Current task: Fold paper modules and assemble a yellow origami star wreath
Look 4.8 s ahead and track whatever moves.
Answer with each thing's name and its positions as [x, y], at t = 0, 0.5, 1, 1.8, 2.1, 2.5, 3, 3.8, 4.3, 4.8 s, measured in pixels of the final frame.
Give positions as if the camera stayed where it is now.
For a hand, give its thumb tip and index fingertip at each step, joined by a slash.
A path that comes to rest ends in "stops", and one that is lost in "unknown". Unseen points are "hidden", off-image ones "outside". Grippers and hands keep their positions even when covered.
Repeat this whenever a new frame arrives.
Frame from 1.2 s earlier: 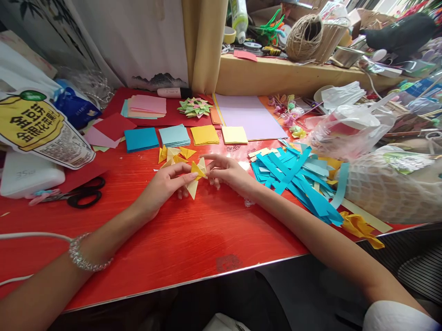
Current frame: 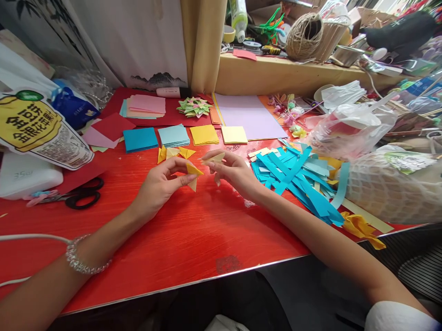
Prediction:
yellow origami star wreath assembly: [193, 174] [189, 171] [189, 170] [194, 171] [194, 175] [190, 176] [195, 182] [196, 190] [196, 189] [191, 186]
pale yellow folded paper module: [217, 158] [213, 164] [215, 164] [214, 165] [214, 164] [208, 167] [206, 172] [201, 176] [197, 175] [191, 170]
golden yellow folded paper module: [186, 153] [186, 153] [186, 153] [186, 153] [186, 153] [186, 153] [186, 153] [186, 153] [196, 149] [212, 157]
left hand: [198, 175]/[195, 170] [195, 172]/[192, 170] [195, 173]/[193, 171] [195, 176]/[197, 169] [197, 178]/[200, 171] [194, 172]/[194, 171] [200, 178]/[201, 179] [205, 185]/[202, 183] [204, 184]/[200, 182] [199, 176]/[198, 175]
right hand: [211, 163]/[205, 163] [208, 172]/[204, 167] [211, 169]/[206, 171] [211, 169]/[205, 173] [209, 169]/[205, 174] [206, 168]/[207, 183] [203, 172]/[208, 189] [201, 159]/[197, 152] [199, 146]/[203, 151] [215, 157]/[216, 150]

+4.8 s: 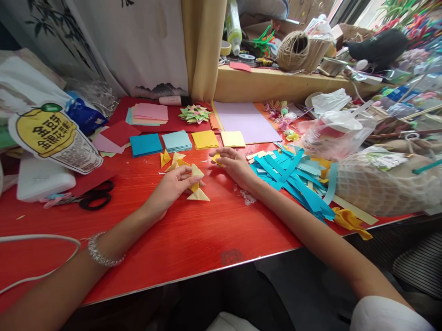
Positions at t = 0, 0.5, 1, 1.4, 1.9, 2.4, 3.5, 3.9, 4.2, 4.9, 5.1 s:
yellow origami star wreath assembly: [196, 186] [198, 178] [202, 181] [202, 179] [202, 178] [202, 181] stops
pale yellow folded paper module: [197, 171] [194, 171] [198, 175] [199, 176] [199, 174] [199, 174] [201, 177] [201, 178] [202, 181] [203, 184] [201, 176]
golden yellow folded paper module: [215, 159] [224, 159] [224, 165] [218, 171] [223, 166] [222, 171] [221, 173] [219, 174] [218, 174] [212, 182] [218, 169]
left hand: [204, 176]/[202, 176] [201, 174]/[203, 173] [204, 178]/[207, 175] [203, 180]/[207, 177] [204, 178]/[207, 178] [206, 180]/[207, 181] [204, 181]/[209, 179] [205, 182]/[210, 180] [205, 184]/[209, 182] [204, 186]/[209, 184] [205, 182]/[206, 178]
right hand: [217, 160]/[218, 153] [219, 163]/[213, 153] [220, 169]/[218, 167] [217, 175]/[214, 172] [216, 172]/[216, 170] [217, 176]/[215, 172] [219, 175]/[215, 177] [217, 177]/[215, 178] [217, 178]/[215, 178] [215, 186]/[211, 185] [214, 176]/[212, 171]

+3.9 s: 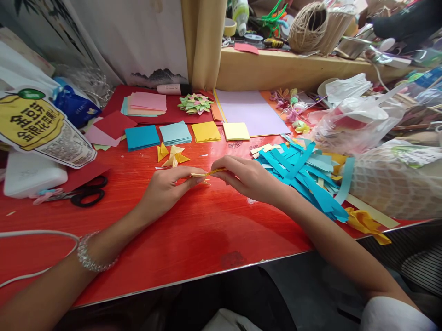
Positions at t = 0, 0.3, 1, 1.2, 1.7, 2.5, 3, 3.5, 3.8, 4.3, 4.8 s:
yellow origami star wreath assembly: [200, 177] [202, 180] [202, 181] [200, 179] [196, 186] [199, 193] [200, 199] [199, 201] [200, 203] [202, 198] [202, 190]
pale yellow folded paper module: [198, 175] [200, 177] [201, 180] [199, 172] [198, 172] [198, 186] [200, 193] [199, 196] [200, 198] [198, 194] hidden
golden yellow folded paper module: [218, 171] [217, 172] [209, 180] [216, 165] [211, 169] [204, 170] [206, 177] [207, 179] [209, 181] [204, 175] [202, 174]
pale yellow folded paper module: [176, 151] [176, 151] [176, 151] [176, 151] [176, 151] [176, 151] [176, 151] [174, 158] [177, 161] [199, 149] [223, 142]
pale yellow folded paper module: [171, 161] [171, 161] [171, 161] [171, 161] [171, 161] [171, 161] [171, 161] [169, 166] [159, 173] stops
left hand: [202, 179]/[209, 176] [203, 182]/[208, 178] [201, 183]/[208, 181] [203, 179]/[204, 175] [201, 175]/[201, 185] [205, 178]/[202, 179] [208, 183]/[204, 187] [210, 186]/[203, 189] [210, 189]/[205, 191] [208, 185]/[199, 183] [205, 183]/[207, 184]
right hand: [216, 174]/[214, 174] [216, 174]/[214, 174] [214, 183]/[209, 182] [213, 172]/[211, 166] [209, 173]/[215, 185] [190, 155]/[191, 155] [177, 154]/[170, 144] [182, 154]/[180, 160] [180, 158]/[185, 153] [199, 154]/[203, 155] [225, 144]/[225, 151]

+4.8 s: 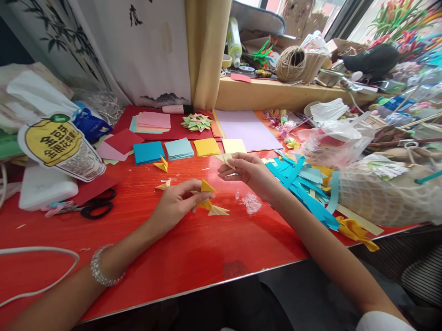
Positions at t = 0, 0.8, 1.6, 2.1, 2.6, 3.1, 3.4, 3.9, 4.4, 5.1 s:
yellow origami star wreath assembly: [207, 201] [206, 190] [205, 192] [206, 193] [207, 197] stops
golden yellow folded paper module: [207, 187] [201, 184] [203, 193] [204, 195] [205, 198] stops
pale yellow folded paper module: [224, 158] [230, 167] [228, 187] stops
left hand: [210, 195]/[211, 195] [206, 190]/[209, 188] [203, 195]/[213, 187] [199, 194]/[215, 187] [197, 196]/[215, 189] [197, 196]/[214, 189] [198, 197]/[214, 189] [199, 195]/[215, 191] stops
right hand: [227, 161]/[226, 166] [225, 176]/[229, 174] [226, 187]/[219, 190] [226, 189]/[216, 190] [225, 192]/[217, 194] [226, 191]/[217, 194] stops

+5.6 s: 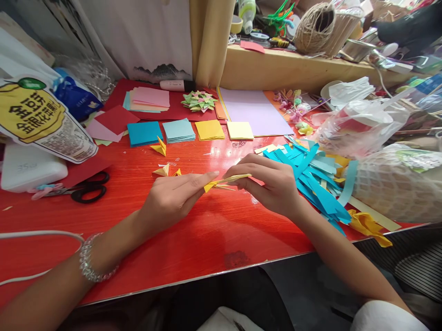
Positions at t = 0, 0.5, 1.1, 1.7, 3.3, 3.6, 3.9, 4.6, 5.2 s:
yellow origami star wreath assembly: [211, 186] [210, 185] [204, 194] [202, 198] [201, 183] [202, 184] [201, 186] [201, 186] [200, 182]
pale yellow folded paper module: hidden hidden [200, 189] [199, 192] [195, 186] [197, 185] [196, 187] [195, 185] [194, 182]
golden yellow folded paper module: [209, 186] [210, 186] [205, 168] [203, 172] [184, 169] [187, 170] [189, 172] [188, 169] hidden
pale yellow folded paper module: [235, 177] [234, 178] [223, 166] [218, 171] [196, 157] [197, 161] [201, 162] [200, 162] [197, 158]
golden yellow folded paper module: [160, 147] [160, 147] [160, 147] [160, 147] [204, 143] [212, 158] [214, 162] [221, 150] [215, 162]
left hand: [205, 185]/[221, 177] [206, 185]/[219, 177] [211, 174]/[200, 192] [211, 178]/[204, 192] [200, 169]/[200, 169] [203, 168]/[203, 168] [205, 172]/[205, 172] [204, 170]/[203, 172] [201, 168]/[201, 169]
right hand: [234, 177]/[224, 182] [234, 177]/[225, 181] [223, 173]/[226, 188] [216, 178]/[218, 193] [200, 150]/[206, 150] [216, 156]/[213, 155] [217, 167]/[208, 153] [221, 155]/[214, 151] [219, 157]/[212, 161]

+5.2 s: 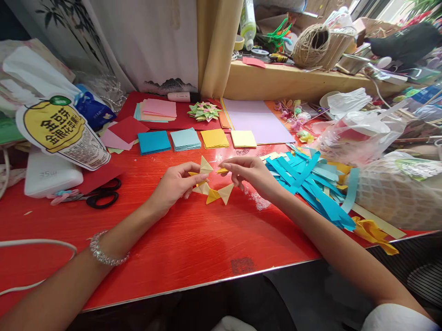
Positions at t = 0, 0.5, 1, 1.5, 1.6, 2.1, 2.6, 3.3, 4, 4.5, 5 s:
yellow origami star wreath assembly: [208, 188] [211, 179] [212, 179] [213, 180] [213, 180] [213, 179] [213, 181] [214, 196] [214, 196] [183, 161] [186, 166]
pale yellow folded paper module: [202, 188] hidden hidden hidden hidden hidden hidden [207, 198] [207, 199] [178, 169] [185, 175]
golden yellow folded paper module: hidden hidden hidden hidden hidden hidden hidden hidden [206, 191] [171, 156] [176, 164]
pale yellow folded paper module: [205, 166] [206, 168] [207, 171] [208, 172] [208, 172] [207, 172] [208, 172] [212, 175] [209, 173] [168, 138] [173, 147]
golden yellow folded paper module: [223, 170] [231, 162] [229, 170] [220, 174] [220, 174] [221, 175] [225, 174] [227, 171] [222, 170] [180, 129] [180, 139]
left hand: [209, 175]/[209, 176] [209, 174]/[210, 173] [209, 178]/[211, 176] [210, 178]/[211, 177] [210, 178]/[211, 177] [209, 178]/[211, 176] [210, 179]/[213, 179] [214, 183]/[214, 189] [215, 179]/[205, 195] [177, 143]/[183, 147] [179, 149]/[179, 153]
right hand: [226, 165]/[219, 168] [230, 168]/[226, 161] [233, 173]/[226, 171] [235, 184]/[222, 182] [236, 186]/[221, 185] [235, 186]/[222, 187] [231, 176]/[222, 175] [227, 176]/[220, 175] [224, 174]/[227, 187] [227, 163]/[221, 171] unknown

